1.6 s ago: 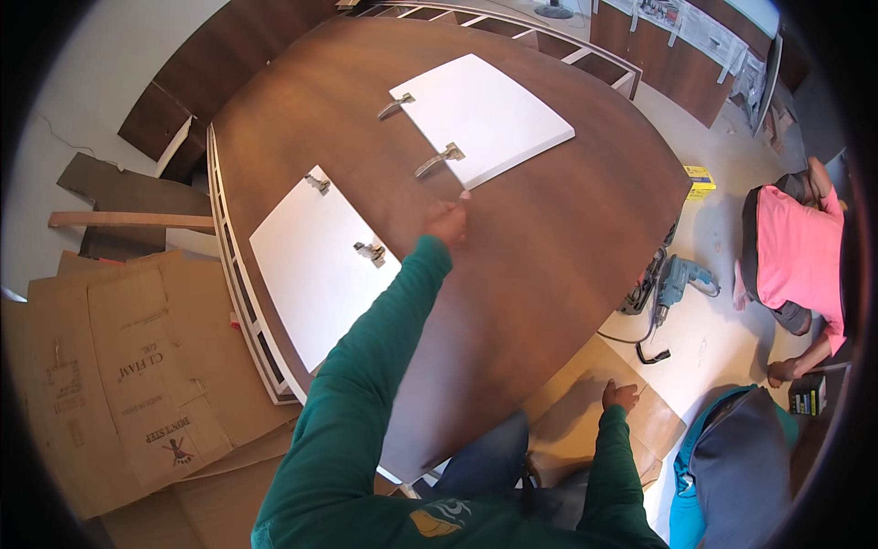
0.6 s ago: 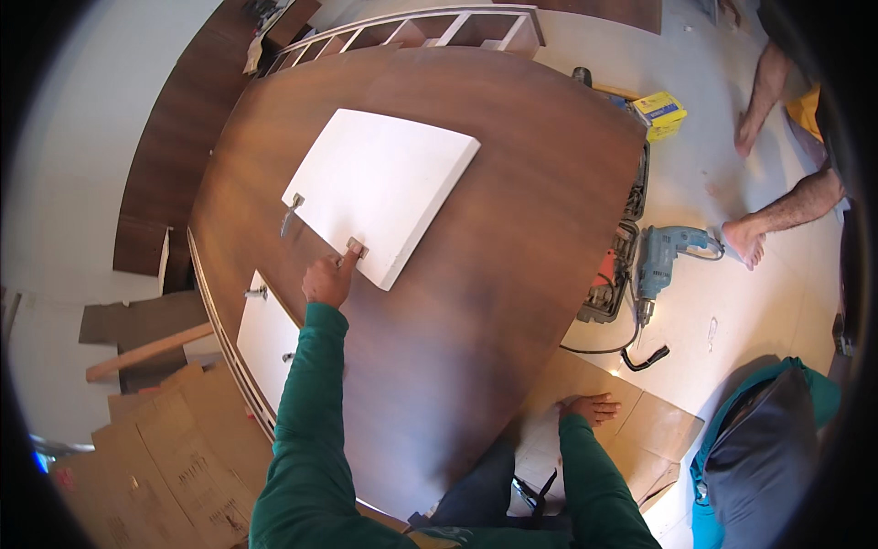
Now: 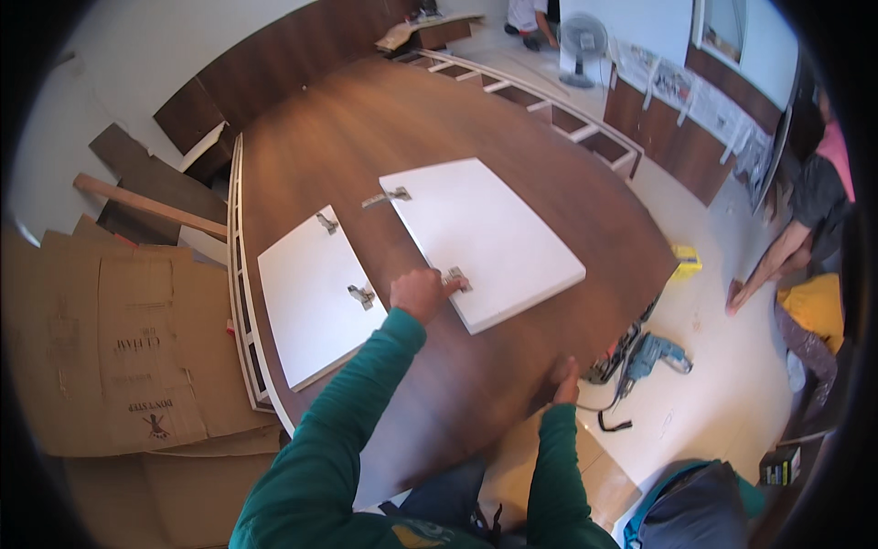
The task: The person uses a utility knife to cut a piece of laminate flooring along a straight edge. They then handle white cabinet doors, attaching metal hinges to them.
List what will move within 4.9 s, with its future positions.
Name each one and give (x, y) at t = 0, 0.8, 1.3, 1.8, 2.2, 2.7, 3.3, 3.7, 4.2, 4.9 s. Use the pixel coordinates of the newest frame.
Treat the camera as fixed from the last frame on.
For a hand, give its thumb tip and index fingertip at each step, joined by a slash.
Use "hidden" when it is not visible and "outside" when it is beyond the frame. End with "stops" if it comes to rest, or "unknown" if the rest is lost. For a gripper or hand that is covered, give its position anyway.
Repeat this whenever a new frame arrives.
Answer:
white cabinet door with metal hinges: (483, 239) (474, 276) outside outside outside outside (519, 547) (514, 513) (519, 525) (528, 529)
left hand: (462, 285)/(429, 294) (465, 323)/(429, 327) outside outside outside outside outside/(497, 548) (589, 494)/(598, 445) (576, 507)/(600, 472) (579, 506)/(604, 462)
right hand: (565, 361)/(560, 370) (543, 325)/(548, 298) outside outside outside outside/(599, 544) (556, 515)/(576, 507) (569, 530)/(558, 511) (489, 547)/(495, 546) (460, 521)/(480, 515)

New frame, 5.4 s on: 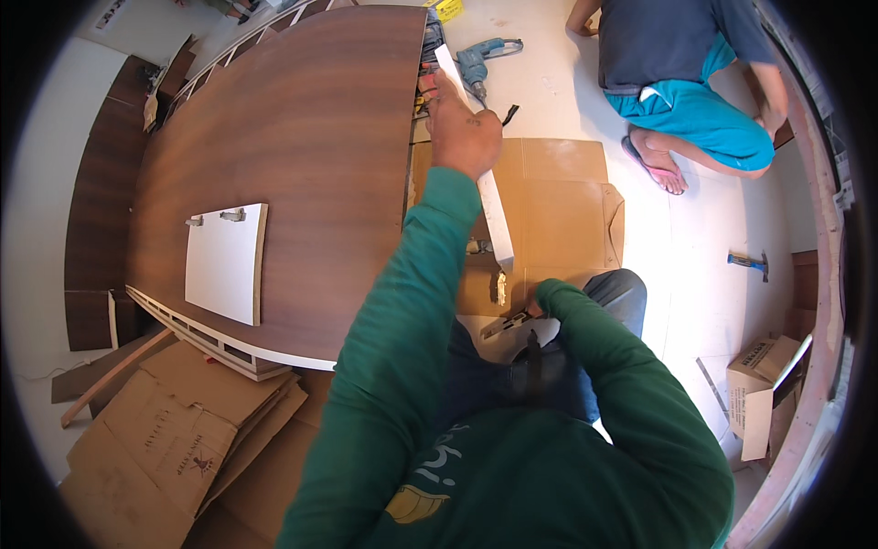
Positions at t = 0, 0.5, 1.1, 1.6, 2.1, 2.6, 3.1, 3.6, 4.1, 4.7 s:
white cabinet door with metal hinges: (483, 185) (471, 186) (469, 180) (471, 187) (510, 183) (519, 171) (477, 184) (467, 192) stops
black utility knife: (506, 324) (590, 246) (582, 284) (565, 316) (566, 319) (545, 339) (515, 329) (485, 341) stops
left hand: (474, 116)/(433, 79) (469, 114)/(427, 80) (460, 120)/(449, 93) (464, 117)/(444, 88) (505, 105)/(476, 81) (517, 101)/(488, 81) (467, 115)/(465, 95) (449, 120)/(451, 106) (442, 126)/(443, 104) (437, 125)/(440, 107)
right hand: (532, 320)/(535, 313) (614, 257)/(617, 246) (581, 291)/(572, 280) (566, 301)/(553, 289) (569, 291)/(550, 280) (559, 279)/(540, 258) (520, 297)/(499, 272) (488, 298)/(464, 282) stops

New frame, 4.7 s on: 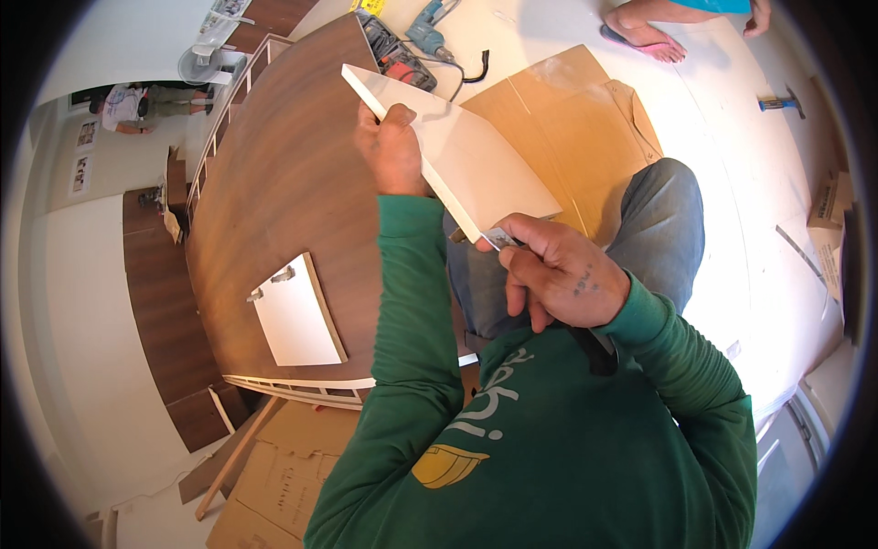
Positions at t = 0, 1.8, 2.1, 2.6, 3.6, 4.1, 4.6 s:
black utility knife: (546, 294) (540, 233) (539, 233) (533, 234) (540, 230) stops
left hand: (404, 109)/(398, 92) (418, 95)/(393, 71) (418, 97)/(391, 71) (415, 99)/(394, 74) (419, 92)/(399, 70) stops
right hand: (515, 254)/(489, 252) (528, 225)/(509, 230) (532, 224)/(505, 231) (521, 225)/(502, 229) (531, 221)/(509, 224) stops

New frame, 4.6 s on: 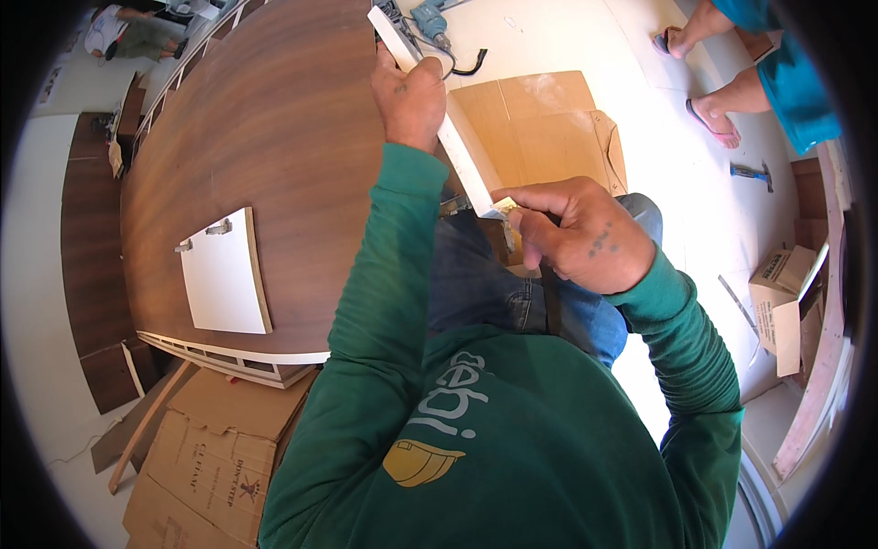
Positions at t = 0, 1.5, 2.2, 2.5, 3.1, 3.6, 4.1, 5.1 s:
white cabinet door with metal hinges: (450, 135) (552, 99) (543, 142) (503, 121) (472, 174) (484, 208) (480, 204) (499, 134)
black utility knife: (530, 228) (647, 310) (656, 288) (655, 266) (624, 285) (580, 322) (583, 317) (644, 230)
left hand: (431, 61)/(420, 35) (523, 49)/(558, 44) (549, 125)/(579, 112) (611, 167)/(612, 129) (584, 262)/(573, 225) (543, 314)/(533, 278) (548, 307)/(539, 270) (606, 211)/(618, 207)
right hand: (523, 213)/(493, 208) (676, 251)/(649, 235) (656, 246)/(637, 237) (645, 227)/(637, 231) (583, 271)/(599, 249) (550, 317)/(557, 297) (552, 311)/(562, 291) (628, 205)/(636, 192)

